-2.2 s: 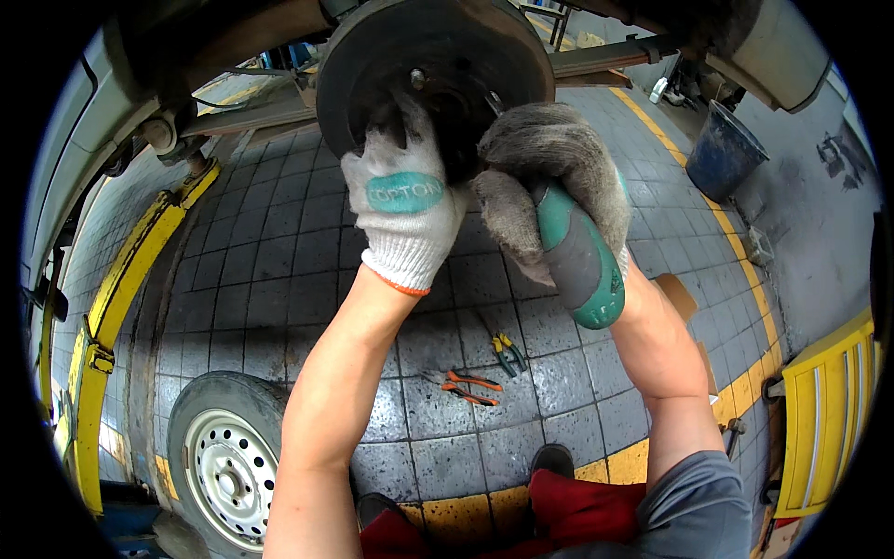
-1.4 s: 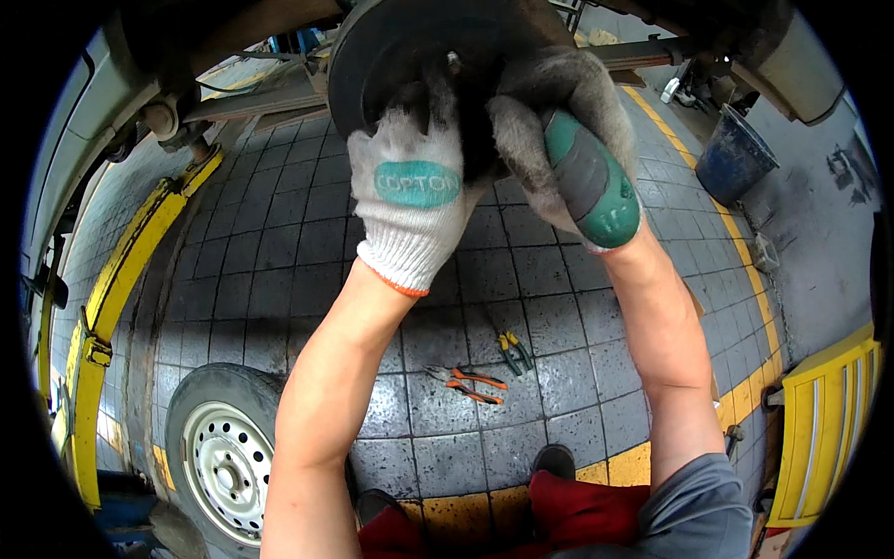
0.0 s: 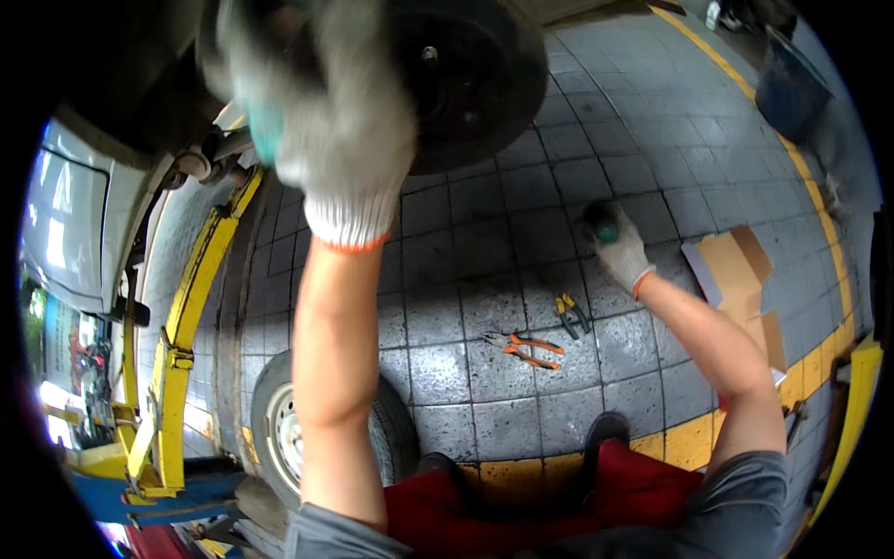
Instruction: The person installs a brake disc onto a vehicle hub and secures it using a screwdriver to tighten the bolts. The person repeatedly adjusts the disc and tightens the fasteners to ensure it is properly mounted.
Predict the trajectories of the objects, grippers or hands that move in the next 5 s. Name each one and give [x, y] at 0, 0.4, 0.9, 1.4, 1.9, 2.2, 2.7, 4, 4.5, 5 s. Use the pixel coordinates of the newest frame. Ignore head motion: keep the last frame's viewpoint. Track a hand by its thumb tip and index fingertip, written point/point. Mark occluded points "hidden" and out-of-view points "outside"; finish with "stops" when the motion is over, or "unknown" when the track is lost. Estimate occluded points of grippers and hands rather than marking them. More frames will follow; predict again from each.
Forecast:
dark round brake drum: [412, 70] [433, 103] [413, 80] [422, 73] [416, 76] [411, 80] [419, 82] [417, 72] [411, 69] [411, 65]
green and gray screwdriver: [605, 228] [613, 221] [633, 170] [734, 140] [670, 223] [644, 232] [593, 229] [550, 154] [508, 67] [518, 47]
left hand: [374, 20]/outside [425, 91]/[341, 61] [466, 151]/[309, 104] [443, 131]/[343, 58] [452, 80]/[322, 78] [502, 104]/[333, 81] [471, 151]/[343, 79] [478, 129]/[386, 34] [494, 128]/[412, 32] [495, 129]/[399, 37]
right hand: [585, 226]/[595, 207] [595, 224]/[603, 205] [608, 170]/[608, 160] [663, 140]/[666, 90] [607, 221]/[599, 157] [586, 228]/[564, 159] [522, 255]/[515, 146] [484, 145]/[450, 95] [428, 81]/[417, 60] [425, 72]/[430, 44]

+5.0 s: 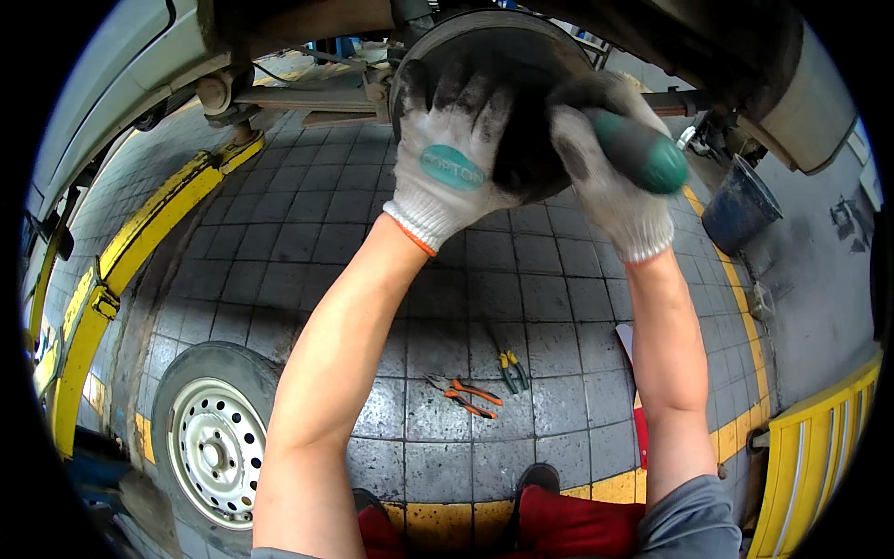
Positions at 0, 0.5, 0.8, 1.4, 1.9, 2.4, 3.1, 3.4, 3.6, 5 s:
dark round brake drum: [500, 105] [499, 107] [504, 110] [500, 113] [503, 121] [486, 127] [501, 112] [497, 111] [495, 109] [486, 95]
green and gray screwdriver: [617, 136] [620, 116] [594, 177] [733, 181] [627, 179] [659, 181] [721, 188] [651, 257] [616, 248] hidden
left hand: [534, 184]/[511, 80] [532, 183]/[514, 83] [533, 186]/[524, 86] [505, 172]/[443, 82] [442, 32]/outside [378, 137]/[354, 131] [523, 188]/[527, 113] [528, 187]/[513, 115] [517, 190]/[507, 122] [541, 143]/[543, 124]
right hand: [545, 119]/[556, 102] [554, 113]/[556, 92] [535, 159]/[547, 122] [647, 112]/[653, 72] [596, 136]/[620, 123] unknown

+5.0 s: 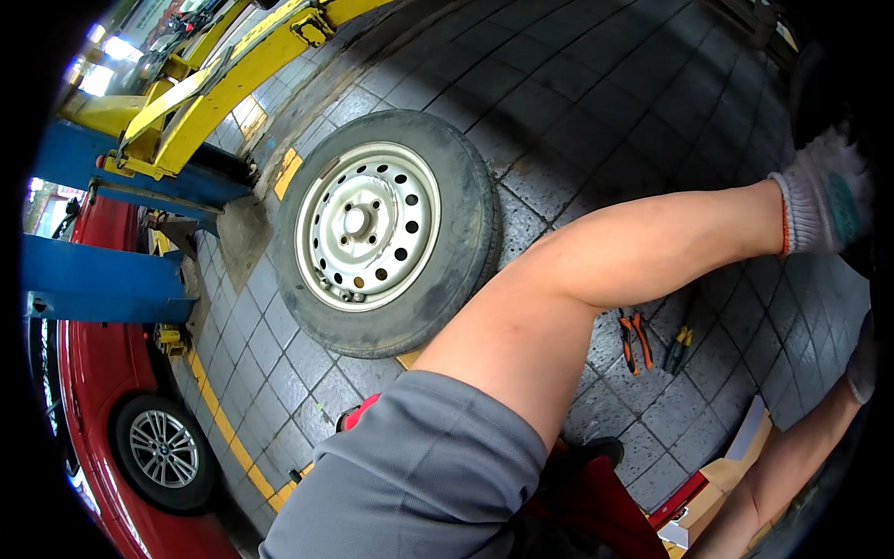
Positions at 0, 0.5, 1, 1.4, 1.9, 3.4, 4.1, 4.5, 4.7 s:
left hand: [858, 209]/[865, 194] [853, 218]/[863, 201] [847, 230]/[862, 203] unknown

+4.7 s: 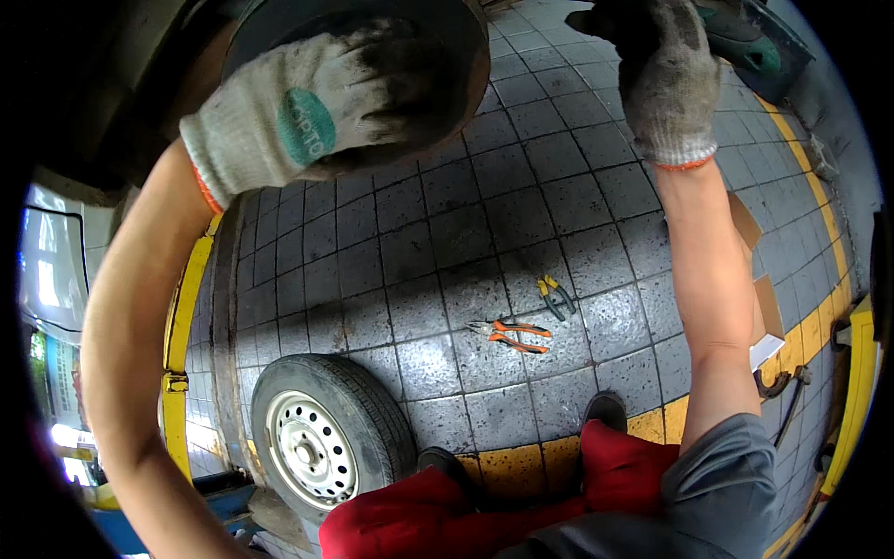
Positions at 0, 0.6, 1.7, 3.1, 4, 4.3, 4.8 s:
green and gray screwdriver: [726, 34] [733, 61] [518, 223] [471, 172] [408, 55] [443, 21] [454, 16]
left hand: [363, 147]/[422, 112] [417, 66]/[283, 101] [438, 123]/[415, 66] [431, 128]/[421, 72] [456, 127]/[412, 57] [454, 123]/[423, 67] [450, 120]/[420, 63]
right hand: outside [625, 29]/outside [435, 192]/[389, 153] [409, 160]/[377, 106] [345, 82]/[311, 72] [370, 85]/[359, 53] [372, 69]/[345, 49]

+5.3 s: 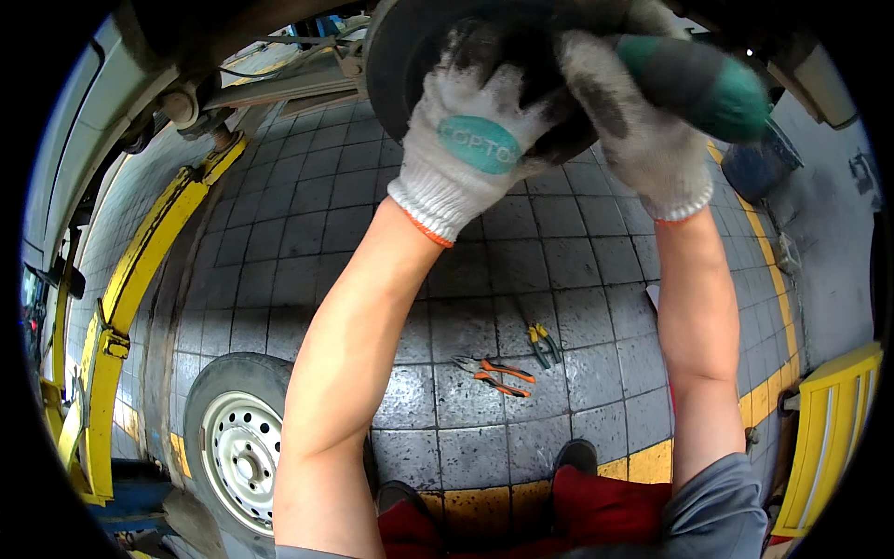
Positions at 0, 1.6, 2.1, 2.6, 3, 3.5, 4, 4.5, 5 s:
dark round brake drum: [496, 63] [494, 63] [491, 61] [496, 65] [526, 79] [492, 63] [481, 92] [495, 66] [491, 66]
green and gray screwdriver: [659, 70] [605, 172] [625, 91] [796, 162] [715, 154] [718, 182] [720, 223] [659, 221] [611, 149]
left hand: [550, 155]/[551, 98] [515, 149]/[515, 78] [533, 154]/[544, 95] [514, 155]/[564, 107] [455, 145]/[490, 126] [541, 94]/[413, 49] [501, 162]/[525, 89] [532, 152]/[552, 91] [544, 157]/[543, 90]
right hand: [600, 85]/[597, 44] [537, 145]/[549, 95] [529, 69]/[546, 43] [711, 128]/[720, 92] [663, 156]/[660, 126] [639, 143]/[643, 113] [692, 196]/[681, 155] [583, 187]/[594, 134] [548, 124]/[555, 72]

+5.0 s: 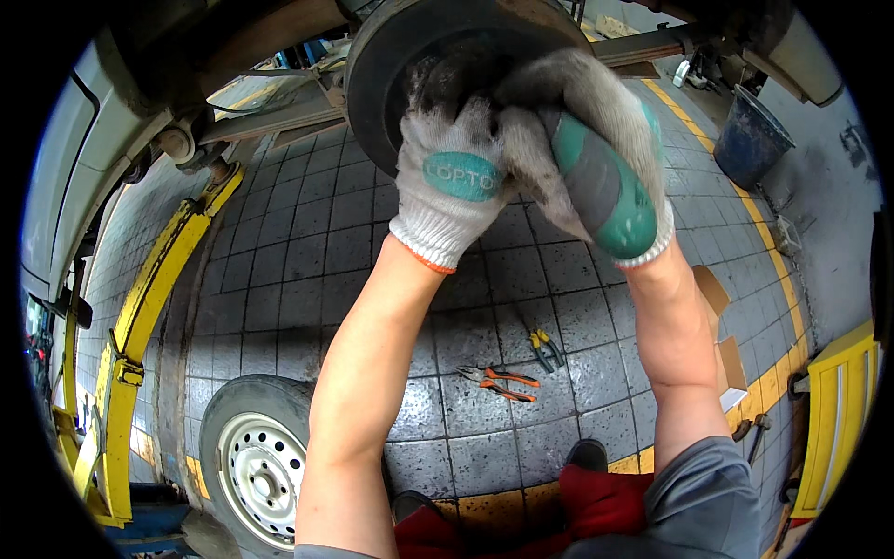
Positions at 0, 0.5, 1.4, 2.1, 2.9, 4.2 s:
dark round brake drum: [468, 87] [470, 83] [484, 71] [476, 83] stops
green and gray screwdriver: [584, 161] [630, 42] hidden [699, 199] [673, 238] [634, 206]
left hand: [526, 170]/[519, 105] [538, 163]/[543, 100] [544, 136]/[546, 114] [516, 162]/[535, 97] [536, 155]/[537, 90] [522, 164]/[543, 103]
right hand: [522, 142]/[523, 92] [505, 57]/[504, 26] [573, 52]/[574, 13] [680, 161]/[655, 106] [578, 225]/[598, 161] [565, 173]/[560, 139]

